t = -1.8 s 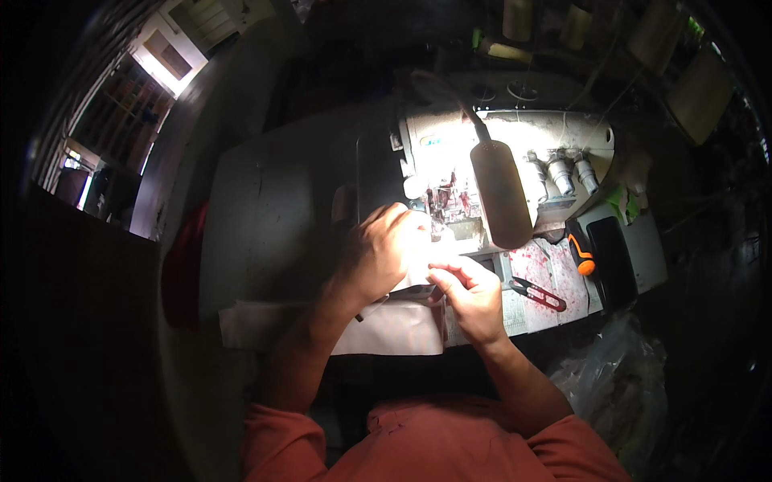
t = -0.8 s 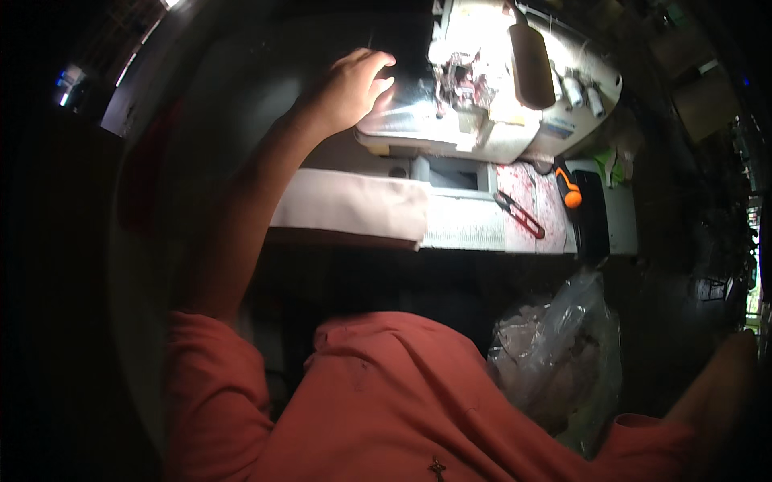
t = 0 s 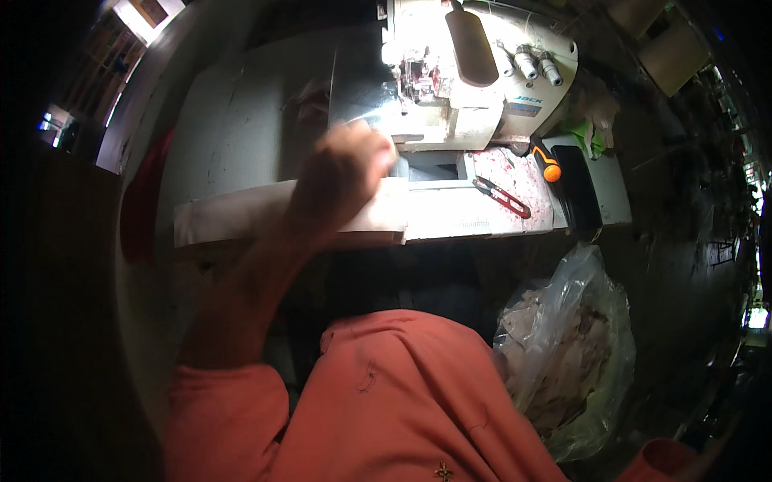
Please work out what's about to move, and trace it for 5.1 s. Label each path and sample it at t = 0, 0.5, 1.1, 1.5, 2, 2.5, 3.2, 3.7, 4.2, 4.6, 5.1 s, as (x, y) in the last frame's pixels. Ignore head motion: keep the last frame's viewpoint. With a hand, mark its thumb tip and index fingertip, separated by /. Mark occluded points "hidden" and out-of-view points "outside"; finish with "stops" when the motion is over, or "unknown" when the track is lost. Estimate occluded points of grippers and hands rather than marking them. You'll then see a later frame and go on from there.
pale pink fabric strip: (283, 207) (278, 207) (279, 205) (273, 207) (250, 209) (260, 194) (374, 186) (382, 175) (374, 173) (365, 174) (368, 163)
left hand: (385, 159)/(381, 145) (378, 196)/(375, 197) (366, 208)/(366, 201) (356, 202)/(362, 174) (360, 220)/(357, 186) (179, 220)/(189, 191) (393, 227)/(379, 137) (397, 179)/(377, 142) (374, 152)/(376, 153) (365, 141)/(374, 139) (384, 119)/(377, 124)
right hand: (550, 252)/(545, 243) (551, 258)/(545, 238) (552, 258)/(546, 228) (551, 254)/(545, 217) (380, 200)/(358, 195) (395, 156)/(388, 158) (398, 176)/(381, 174) (406, 183)/(387, 167) (398, 177)/(404, 131) (394, 169)/(397, 143) (398, 162)/(402, 142)

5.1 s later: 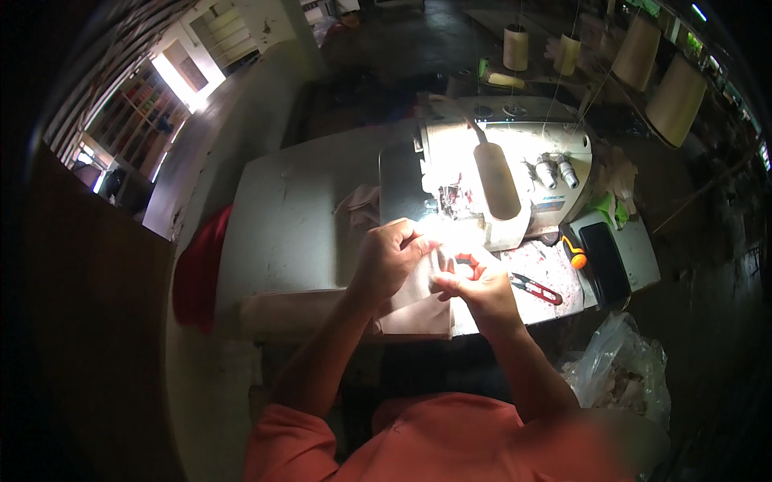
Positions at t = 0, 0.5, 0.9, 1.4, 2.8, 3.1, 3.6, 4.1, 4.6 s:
pale pink fabric strip: (417, 280) (423, 267) (419, 236) (386, 188) (361, 214) (361, 214) (361, 214) (361, 214) hidden
pale pink fabric strip: (320, 313) (320, 313) (320, 313) (320, 313) (357, 313) (411, 318) (422, 280) (430, 251) (381, 212)
left hand: (428, 239)/(422, 242) (434, 238)/(436, 229) (425, 252)/(431, 240) (402, 200)/(401, 196) (448, 338)/(419, 280) (422, 292)/(430, 284) (434, 238)/(425, 236) (432, 237)/(437, 228) (417, 216)/(415, 202)
right hand: (441, 278)/(444, 258) (447, 271)/(441, 262) (448, 264)/(441, 255) (485, 292)/(477, 285) (440, 299)/(425, 298) (434, 315)/(427, 296) (443, 275)/(441, 255) (447, 266)/(442, 257) (475, 277)/(467, 268)

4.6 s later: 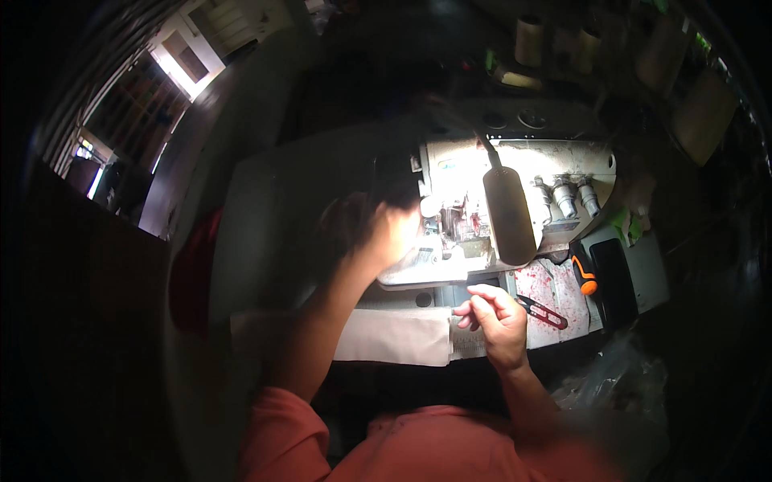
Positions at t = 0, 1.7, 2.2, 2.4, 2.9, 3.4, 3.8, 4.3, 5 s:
pale pink fabric strip: (376, 223) (351, 221) (351, 221) (351, 221) (351, 221) (351, 221) (351, 221) hidden hidden
pale pink fabric strip: (356, 335) (324, 330) (358, 342) (410, 337) (414, 325) (432, 288) (426, 266) (369, 214) (353, 222)
pale pink fabric strip: hidden hidden (313, 329) (313, 329) (313, 329) (313, 329) (313, 329) (313, 329) (344, 328)
left hand: (415, 228)/(414, 213) (227, 330)/(237, 303) (437, 363)/(409, 298) (419, 330)/(424, 315) (420, 306)/(414, 307) (428, 278)/(432, 267) (426, 267)/(433, 255) (403, 189)/(403, 179) (395, 366)/(403, 354)
right hand: (476, 302)/(467, 292) (446, 314)/(438, 318) (430, 343)/(418, 336) (427, 349)/(420, 332) (434, 337)/(431, 305) (446, 304)/(446, 291) (447, 286)/(441, 274) (487, 313)/(477, 306) (427, 324)/(420, 329)

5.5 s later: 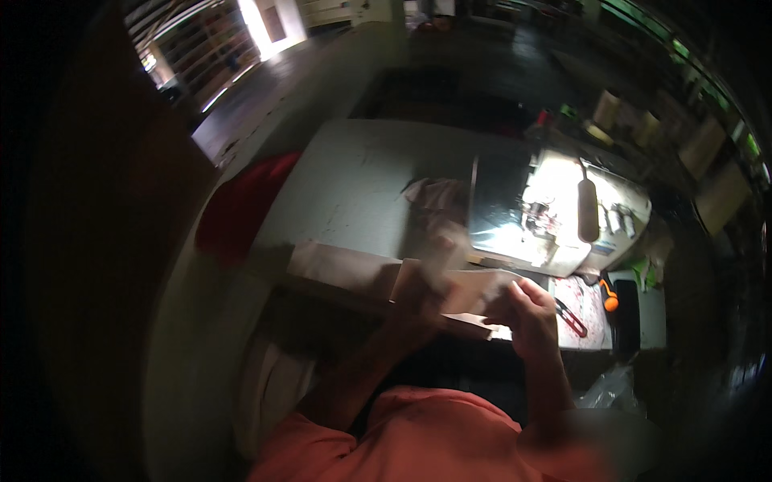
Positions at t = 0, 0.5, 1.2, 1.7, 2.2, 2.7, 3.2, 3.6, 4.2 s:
pale pink fabric strip: (456, 287) (490, 309) (499, 272) (499, 255) (476, 175) (468, 178) stops
pale pink fabric strip: (356, 271) (356, 271) (356, 271) (356, 271) (356, 271) (398, 285) (415, 276) (485, 295) (494, 290)
left hand: (446, 292)/(437, 254) (518, 291)/(515, 278) (511, 255)/(517, 247) (507, 243)/(514, 235) (490, 175)/(494, 168) (487, 305)/(481, 306) (314, 254)/(333, 237) (495, 324)/(494, 268) (506, 270)/(503, 271)
right hand: (518, 285)/(504, 290) (514, 304)/(514, 293) (513, 281)/(521, 266) (513, 270)/(510, 259) (536, 293)/(530, 285) (533, 307)/(528, 301) (523, 291)/(518, 289) (514, 288)/(501, 292) (510, 298)/(511, 284)

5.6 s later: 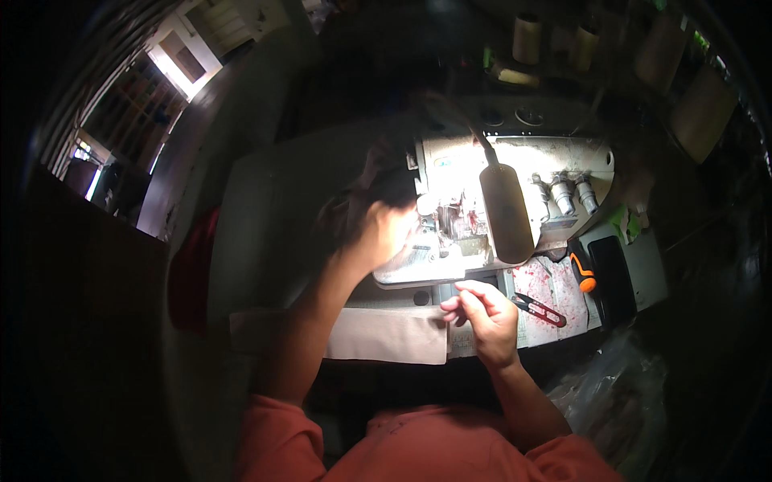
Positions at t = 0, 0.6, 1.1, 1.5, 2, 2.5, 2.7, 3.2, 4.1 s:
pale pink fabric strip: (376, 217) (342, 212) (342, 212) (342, 212) (342, 212) (342, 212) (342, 212) (342, 212) hidden
pale pink fabric strip: (350, 334) (330, 331) (329, 330) (326, 334) (321, 330) (384, 341) (407, 354) (422, 289) (408, 242)
left hand: (409, 218)/(417, 204) (429, 334)/(420, 331) (426, 328)/(419, 326) (415, 326)/(411, 326) (220, 327)/(227, 299) (432, 355)/(411, 295) (418, 327)/(423, 315) (431, 266)/(428, 258) (413, 243)/(418, 222)
right hand: (465, 296)/(456, 286) (486, 318)/(479, 309) (462, 328)/(457, 322) (437, 334)/(439, 325) (458, 319)/(450, 317) (434, 346)/(425, 336) (434, 354)/(426, 340) (444, 301)/(439, 307) (446, 290)/(437, 275)

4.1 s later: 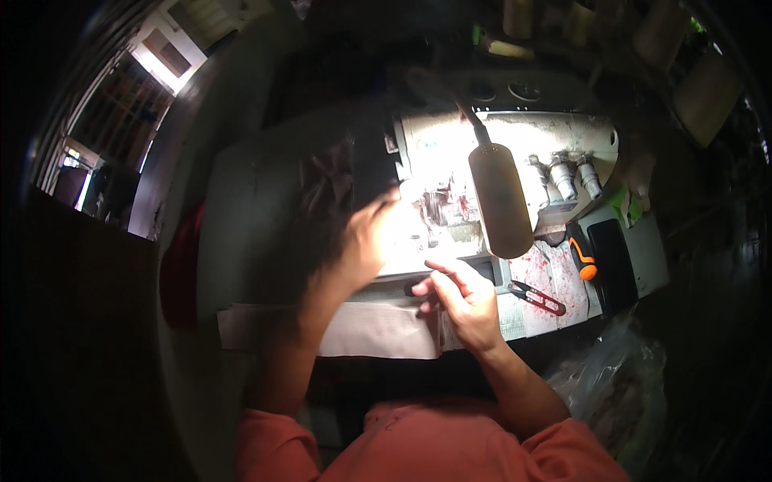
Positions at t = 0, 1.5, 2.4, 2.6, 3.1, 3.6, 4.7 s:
pale pink fabric strip: (396, 229) (327, 196) (327, 196) (327, 196) (327, 196) (327, 196) hidden
pale pink fabric strip: (340, 329) (317, 332) (400, 355) (399, 347) (410, 319) (418, 279) (364, 190)
left hand: (400, 231)/(405, 208) (191, 322)/(198, 295) (406, 336)/(406, 326) (403, 325)/(396, 320) (414, 287)/(404, 284) (411, 264)/(419, 251) (374, 142)/(374, 122)
right hand: (437, 280)/(427, 264) (443, 322)/(435, 322) (417, 365)/(419, 324) (420, 362)/(421, 323) (425, 336)/(418, 309) (435, 298)/(440, 278) (473, 298)/(463, 282)

